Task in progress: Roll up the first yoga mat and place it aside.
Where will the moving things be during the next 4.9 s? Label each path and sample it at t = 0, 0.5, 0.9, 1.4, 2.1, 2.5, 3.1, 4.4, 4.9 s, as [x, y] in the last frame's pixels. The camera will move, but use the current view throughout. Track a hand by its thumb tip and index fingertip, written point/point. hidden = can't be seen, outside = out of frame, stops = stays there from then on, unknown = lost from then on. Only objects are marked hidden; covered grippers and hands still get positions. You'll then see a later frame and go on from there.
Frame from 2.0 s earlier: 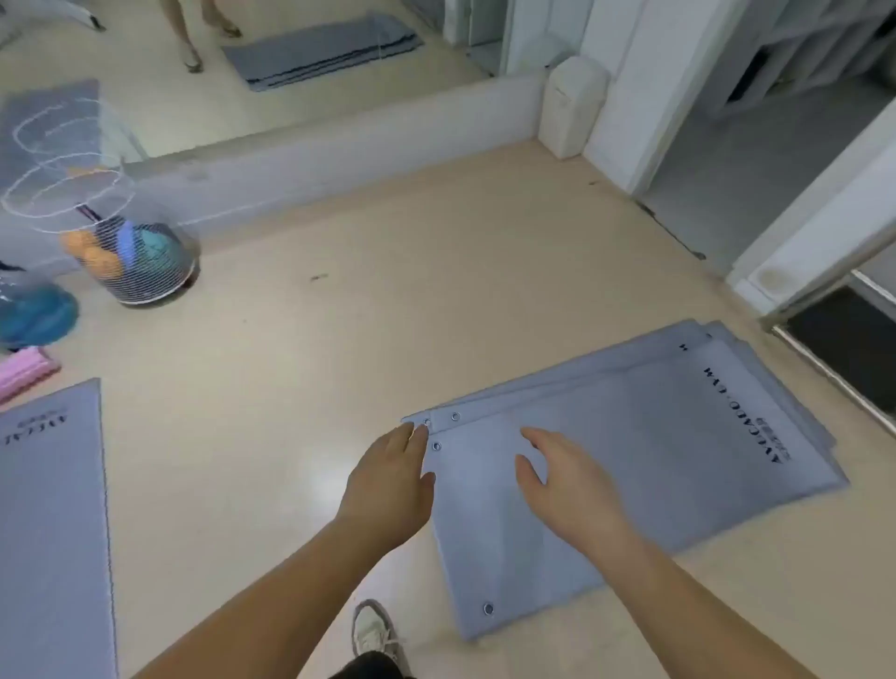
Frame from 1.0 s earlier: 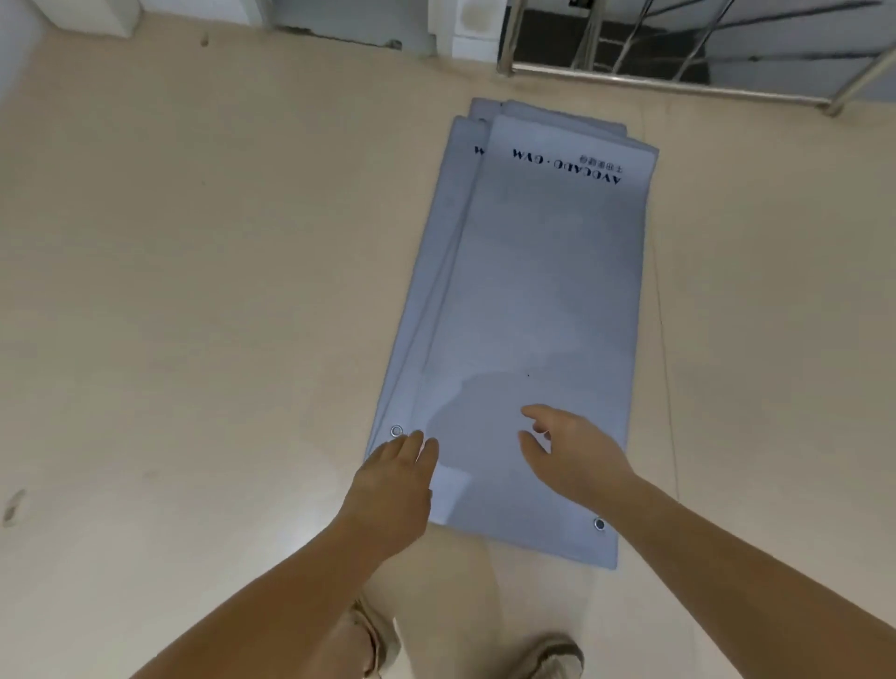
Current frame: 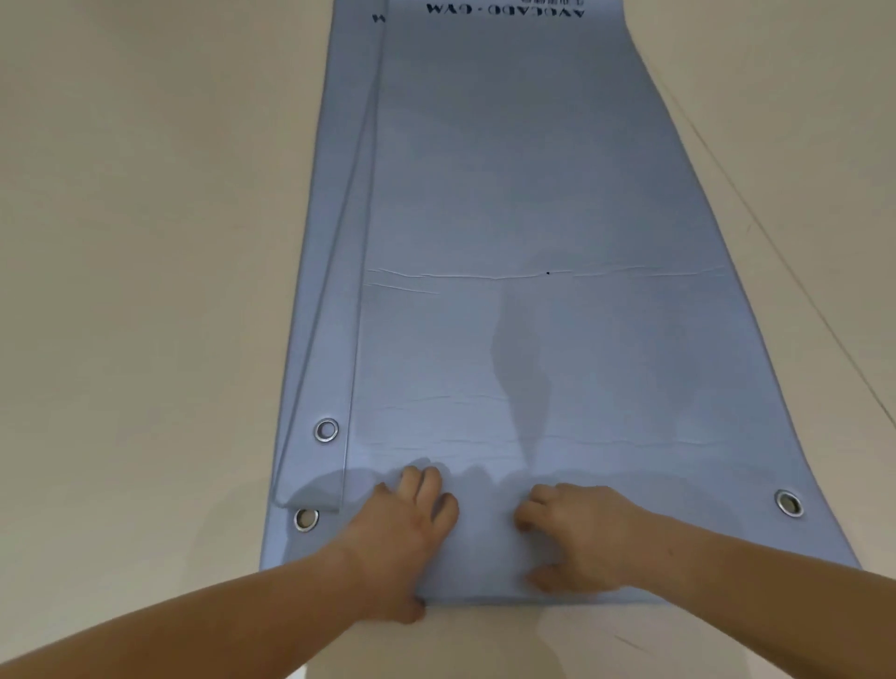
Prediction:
blue-grey yoga mat with black underside: [539, 259] [552, 264] [552, 229] [537, 303] [539, 308] [538, 315] [524, 352] [527, 382] [522, 366]
left hand: [420, 599]/[442, 495] [429, 537]/[437, 523] [452, 368]/[458, 379] [425, 438]/[429, 424] [487, 521]/[511, 390] [470, 537]/[517, 424] [458, 541]/[479, 419] [431, 517]/[457, 412] [459, 530]/[480, 388]
right hand: [526, 578]/[524, 522] [541, 579]/[551, 563] [584, 391]/[623, 438] [561, 428]/[632, 478] [582, 533]/[590, 389] [604, 536]/[579, 413] [612, 550]/[568, 444] [604, 590]/[560, 438] [565, 477]/[558, 334]

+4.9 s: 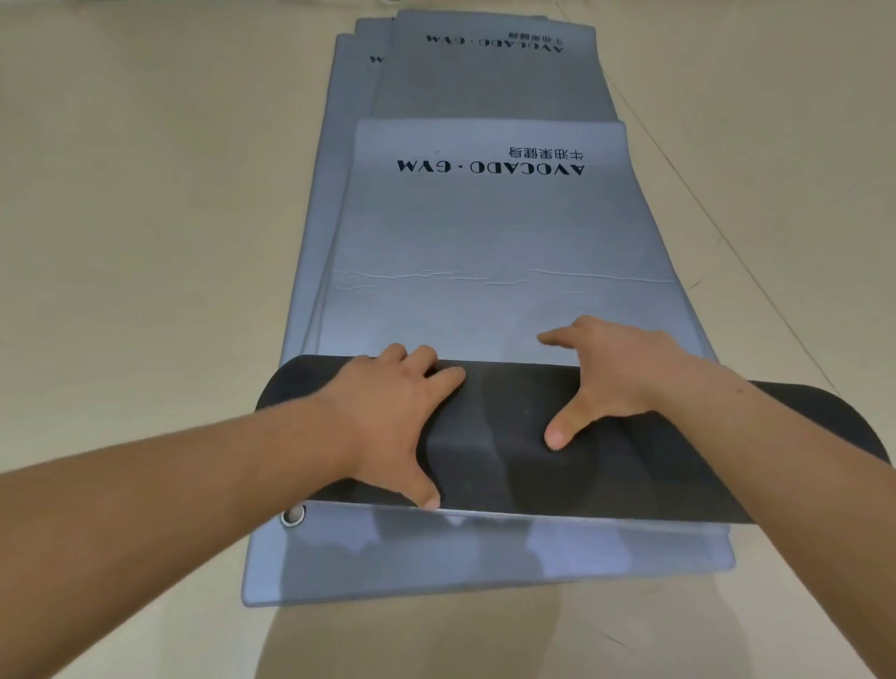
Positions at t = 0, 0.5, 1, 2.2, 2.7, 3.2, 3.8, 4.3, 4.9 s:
blue-grey yoga mat with black underside: [504, 367] [508, 367] [496, 364] [468, 388] [452, 353] [471, 371] [424, 340] [388, 359] [355, 329]
left hand: [437, 504]/[460, 376] [433, 451]/[460, 371] [440, 409]/[442, 327] [421, 471]/[421, 387] [388, 467]/[388, 356] [431, 466]/[426, 411] [379, 448]/[368, 352] [343, 447]/[326, 376] [286, 435]/[288, 364]
right hand: [535, 451]/[532, 328] [532, 470]/[538, 357] [544, 400]/[555, 334] [552, 461]/[493, 358] [492, 335]/[478, 302] [520, 319]/[549, 301] [449, 304]/[465, 282] [395, 337]/[406, 297] [386, 349]/[412, 287]

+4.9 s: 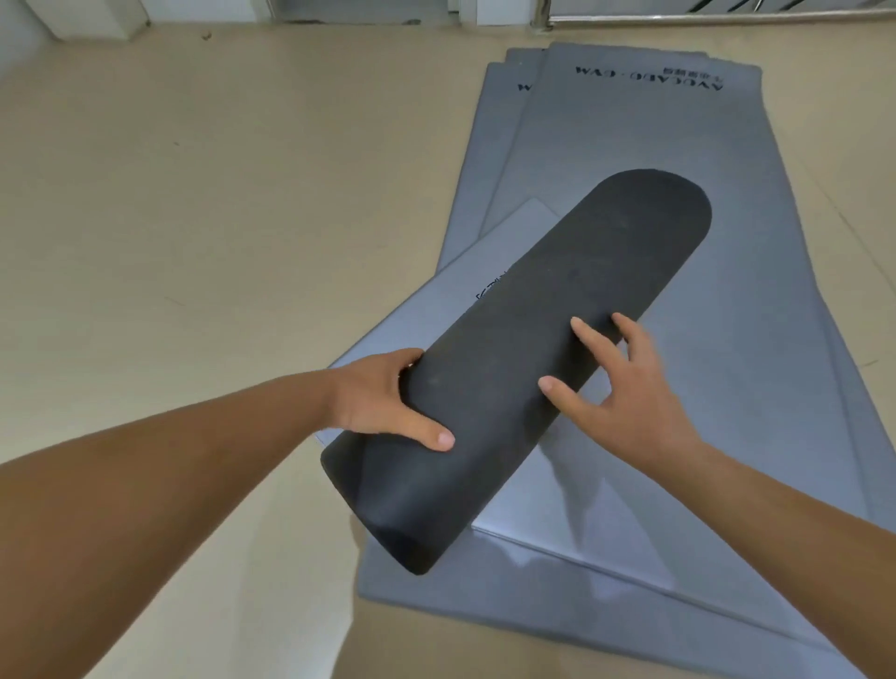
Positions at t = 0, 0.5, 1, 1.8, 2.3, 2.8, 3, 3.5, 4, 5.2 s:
blue-grey yoga mat with black underside: [518, 357] [487, 310] [442, 296] [223, 359] [59, 345] outside outside outside outside outside
left hand: [449, 449]/[441, 377] [442, 478]/[432, 342] [350, 408]/[351, 311] [236, 513]/[185, 423] [100, 519]/[73, 476] outside outside outside outside outside
right hand: [548, 383]/[575, 323] [455, 346]/[501, 287] [445, 355]/[480, 304] [230, 453]/[281, 350] [97, 426]/[99, 377] [3, 439]/outside outside/[20, 437] outside outside outside

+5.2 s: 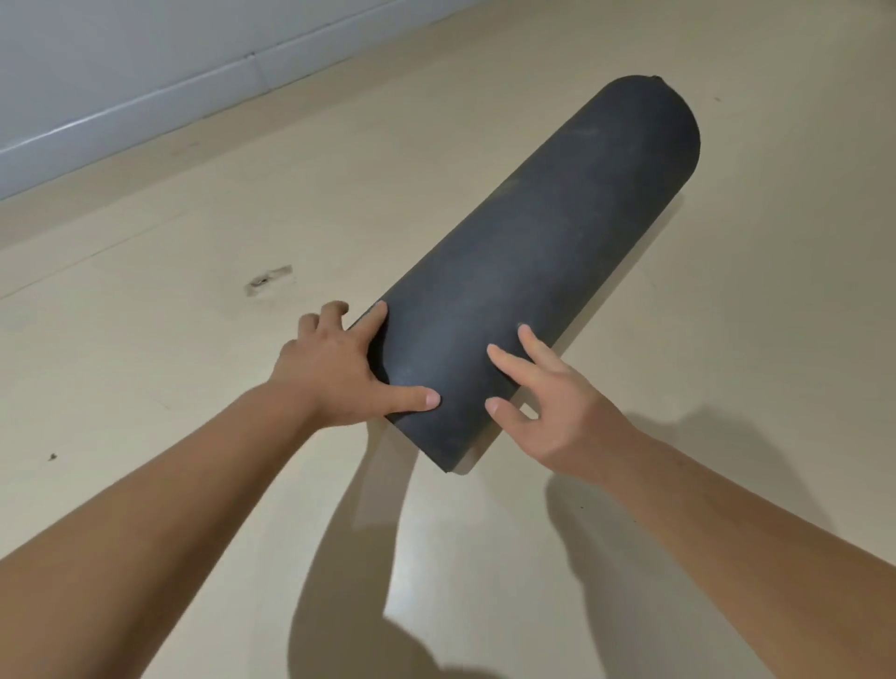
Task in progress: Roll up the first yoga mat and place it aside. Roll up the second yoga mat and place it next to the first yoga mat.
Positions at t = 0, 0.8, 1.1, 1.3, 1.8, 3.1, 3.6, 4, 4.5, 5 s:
blue-grey yoga mat with black underside: [532, 252] [525, 252] [535, 258] [553, 265] [757, 345] outside stops
left hand: [438, 394]/[389, 299] [427, 403]/[387, 304] [445, 384]/[399, 323] [440, 385]/[416, 332] [634, 456]/[607, 406] outside outside outside unknown
right hand: [492, 397]/[491, 345] [492, 407]/[485, 352] [489, 417]/[486, 362] [495, 417]/[489, 361] [727, 509]/[712, 465] outside outside outside unknown

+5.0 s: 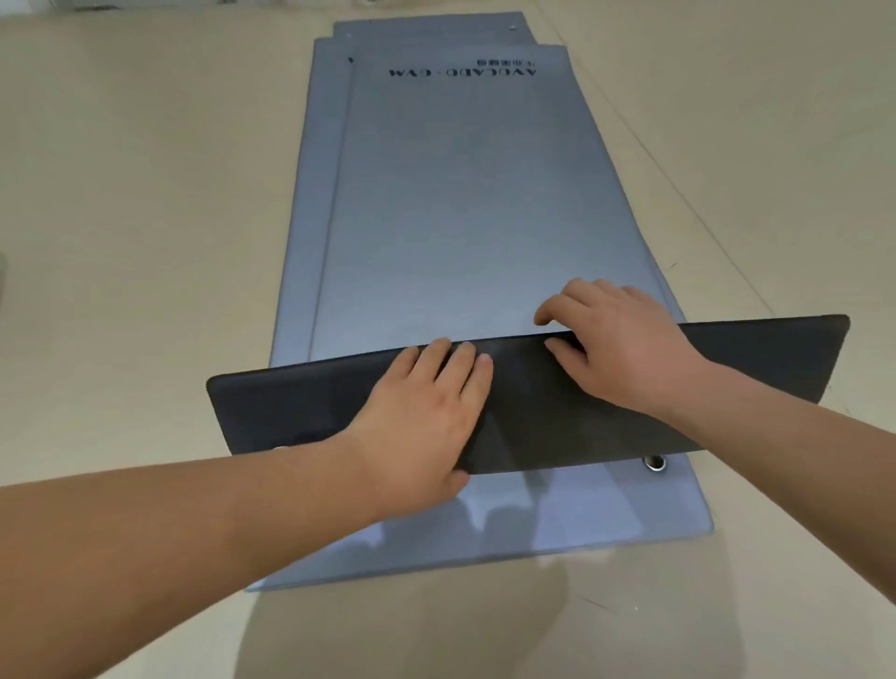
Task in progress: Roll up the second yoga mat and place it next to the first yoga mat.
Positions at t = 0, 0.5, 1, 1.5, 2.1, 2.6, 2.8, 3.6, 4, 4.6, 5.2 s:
blue-grey yoga mat with black underside: [476, 266] [482, 258] [483, 257] [484, 314] [476, 312] [470, 305] [467, 299] [476, 360] [471, 356] [457, 319] [461, 338]
left hand: [468, 460]/[478, 354] [458, 431]/[483, 325] [436, 443]/[477, 338] [431, 517]/[500, 440] [424, 381]/[405, 352] [449, 457]/[442, 367] [422, 453]/[430, 336] [410, 488]/[444, 421] [403, 401]/[400, 340] [413, 439]/[411, 318] [387, 429]/[420, 338]
right hand: [553, 338]/[544, 322] [550, 454]/[526, 336] [545, 445]/[520, 318] [621, 526]/[549, 442] [540, 390]/[529, 341] [544, 461]/[516, 344] [534, 414]/[517, 325] [585, 480]/[532, 400] [521, 465]/[503, 349] [478, 333]/[480, 274] [520, 419]/[484, 320]

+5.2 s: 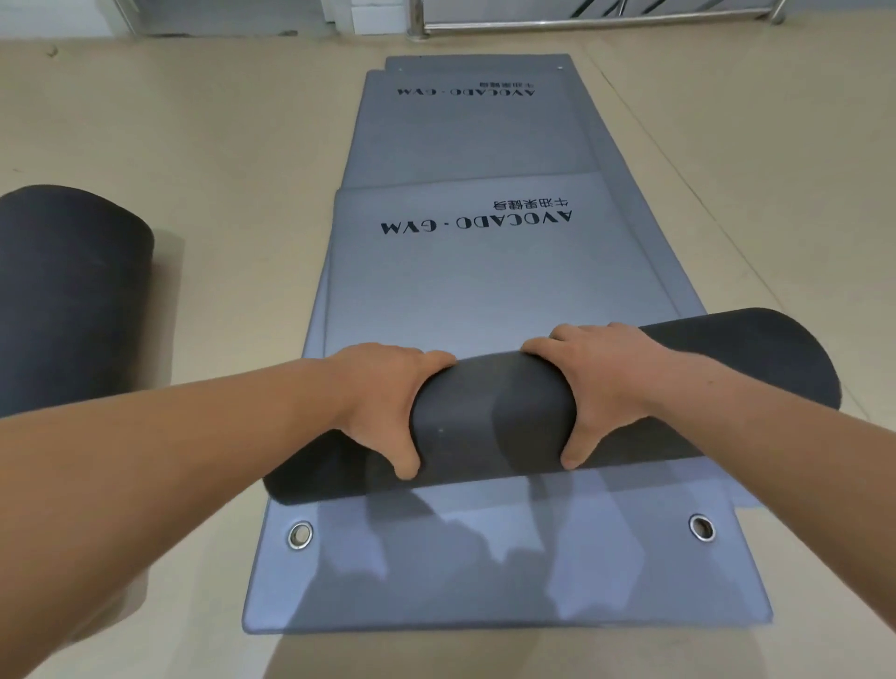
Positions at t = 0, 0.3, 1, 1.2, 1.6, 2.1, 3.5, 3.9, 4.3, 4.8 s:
blue-grey yoga mat with black underside: [504, 378] [521, 442] [497, 359] [494, 357] [504, 364] [526, 436] [530, 370] [508, 346] [494, 333] [498, 336]
left hand: [417, 471]/[457, 373] [408, 510]/[460, 439] [401, 482]/[401, 343] [395, 476]/[400, 330] [390, 454]/[403, 356] [389, 468]/[415, 379] [423, 466]/[403, 378] [398, 401]/[386, 320] [380, 447]/[376, 329] [412, 447]/[391, 355]
right hand: [563, 474]/[526, 359] [590, 511]/[528, 383] [497, 333]/[494, 293] [500, 411]/[496, 305] [528, 444]/[499, 321] [539, 502]/[497, 356] [533, 456]/[505, 323] [476, 434]/[488, 315] [462, 387]/[499, 284] [463, 359]/[557, 300]

